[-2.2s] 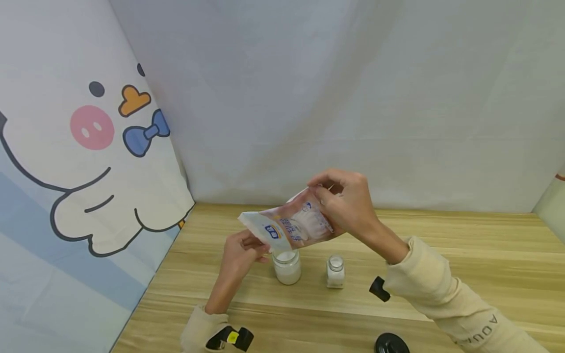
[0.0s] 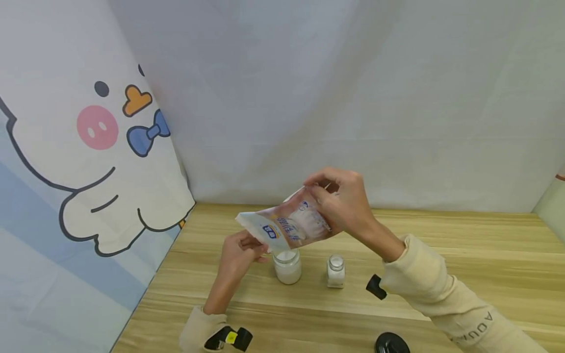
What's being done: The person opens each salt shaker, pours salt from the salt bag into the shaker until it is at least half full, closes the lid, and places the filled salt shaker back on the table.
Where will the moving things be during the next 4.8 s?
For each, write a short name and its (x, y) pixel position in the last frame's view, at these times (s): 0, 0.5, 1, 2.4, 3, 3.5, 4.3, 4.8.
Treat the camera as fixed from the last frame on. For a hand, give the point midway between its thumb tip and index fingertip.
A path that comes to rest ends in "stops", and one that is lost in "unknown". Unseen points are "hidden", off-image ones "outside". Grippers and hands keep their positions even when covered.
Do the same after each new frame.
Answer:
pink and white salt bag: (290, 222) (291, 222) (293, 220) (293, 221) (300, 221) (307, 224) (324, 230) (337, 249)
left hand: (264, 237) (264, 237) (267, 235) (266, 236) (268, 234) (268, 230) (278, 207) (298, 204)
right hand: (303, 186) (304, 186) (307, 185) (306, 185) (317, 186) (337, 195) (366, 234) (367, 269)

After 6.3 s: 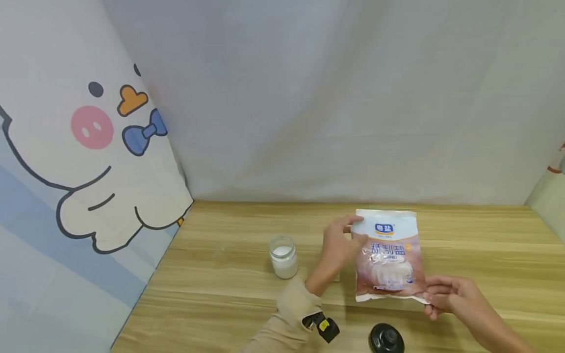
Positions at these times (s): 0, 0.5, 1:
pink and white salt bag: (388, 255) (392, 260) (391, 270)
left hand: (356, 225) (364, 246) (363, 257)
right hand: (412, 283) (415, 287) (413, 296)

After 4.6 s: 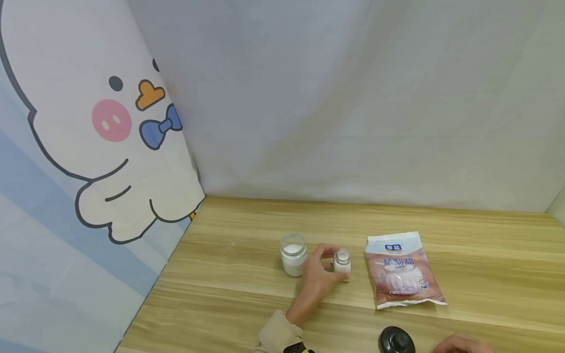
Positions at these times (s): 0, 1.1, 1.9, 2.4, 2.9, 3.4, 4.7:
perforated metal shaker lid: hidden (427, 298) (392, 258) (371, 251) (356, 249) (346, 251) (345, 254)
right hand: (425, 345) (412, 292) (378, 256) (360, 249) (346, 247) (337, 249) (334, 253)

